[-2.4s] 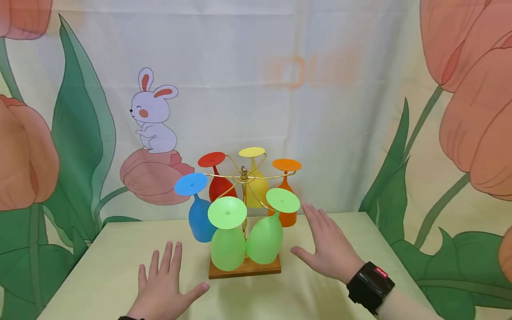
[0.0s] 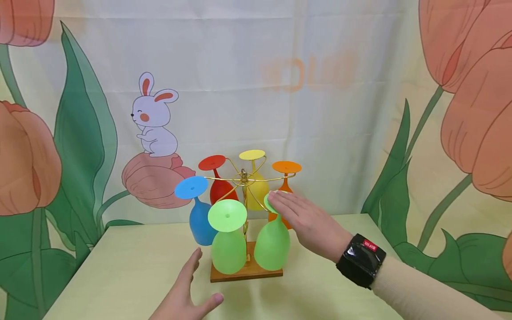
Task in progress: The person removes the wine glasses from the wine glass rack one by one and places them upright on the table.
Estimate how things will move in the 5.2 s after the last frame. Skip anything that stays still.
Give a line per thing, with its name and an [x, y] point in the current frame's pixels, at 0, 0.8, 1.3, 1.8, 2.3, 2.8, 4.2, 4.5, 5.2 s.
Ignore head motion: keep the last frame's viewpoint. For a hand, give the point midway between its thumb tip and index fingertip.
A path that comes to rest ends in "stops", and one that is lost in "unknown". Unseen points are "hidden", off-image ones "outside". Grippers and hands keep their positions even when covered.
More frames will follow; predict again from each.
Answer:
green plastic wine glass: [274, 236] [271, 225] [273, 236] [264, 220] [293, 229] [286, 286] [236, 293] [217, 292] [144, 267]
left hand: [212, 256] [217, 266] [218, 267] [216, 269] [212, 272] [211, 277] unknown
right hand: [272, 202] [265, 191] [266, 199] [266, 185] [296, 191] [297, 248] [253, 292] [262, 273] [284, 247]

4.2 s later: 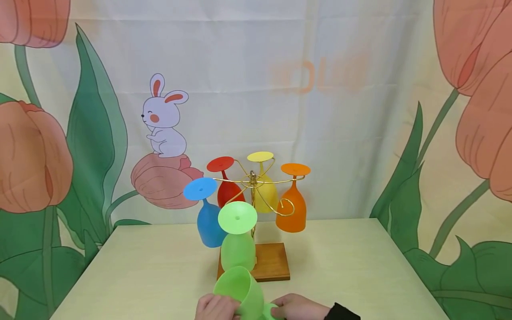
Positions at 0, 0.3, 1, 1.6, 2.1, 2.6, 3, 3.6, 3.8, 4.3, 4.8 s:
green plastic wine glass: [244, 296] [226, 294] [153, 267] [140, 265] stops
right hand: [261, 295] [269, 276] [292, 250] [292, 253] stops

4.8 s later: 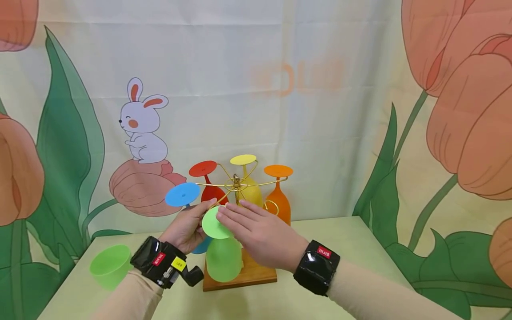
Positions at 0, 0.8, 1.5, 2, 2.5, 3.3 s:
green plastic wine glass: [223, 248] [222, 253] [227, 236] [246, 251] [265, 282] [263, 292]
left hand: [217, 198] [218, 198] [217, 198] [219, 197] [214, 204] [248, 265]
right hand: [226, 219] [220, 215] [230, 198] [254, 213] [274, 241] [281, 270]

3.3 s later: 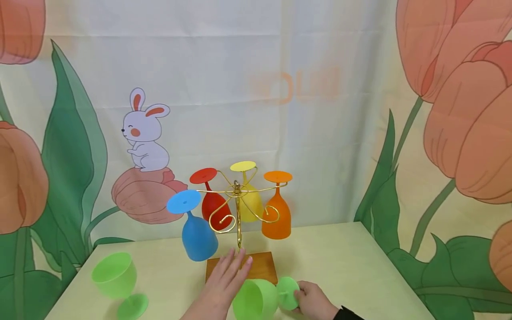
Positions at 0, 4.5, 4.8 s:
green plastic wine glass: [264, 299] [75, 307] [75, 307]
left hand: [248, 271] [122, 274] [175, 248]
right hand: [282, 277] [285, 267] [284, 259]

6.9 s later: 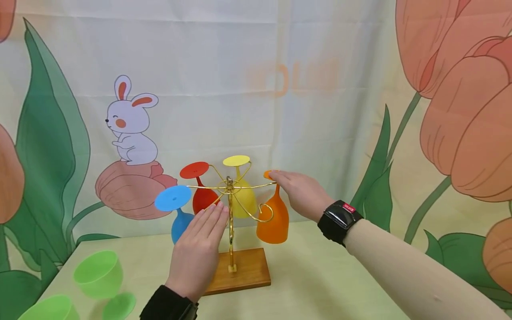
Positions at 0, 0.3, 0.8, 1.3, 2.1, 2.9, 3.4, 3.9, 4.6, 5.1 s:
orange plastic wine glass: [274, 212] [274, 215] [265, 220] [254, 203] [283, 200] [294, 266] [279, 297] [267, 291] [259, 294] [255, 296]
right hand: [270, 178] [267, 181] [249, 184] [253, 169] [280, 169] [294, 222] [285, 259] [270, 278] [260, 289] unknown

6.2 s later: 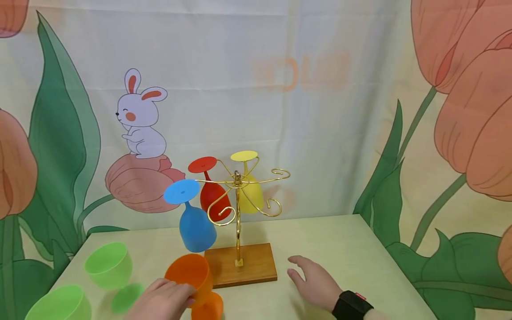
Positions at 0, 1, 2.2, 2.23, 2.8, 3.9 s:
orange plastic wine glass: [194, 285] [134, 289] stops
left hand: [201, 291] [147, 280] [148, 282] [149, 282] [174, 263] [215, 288]

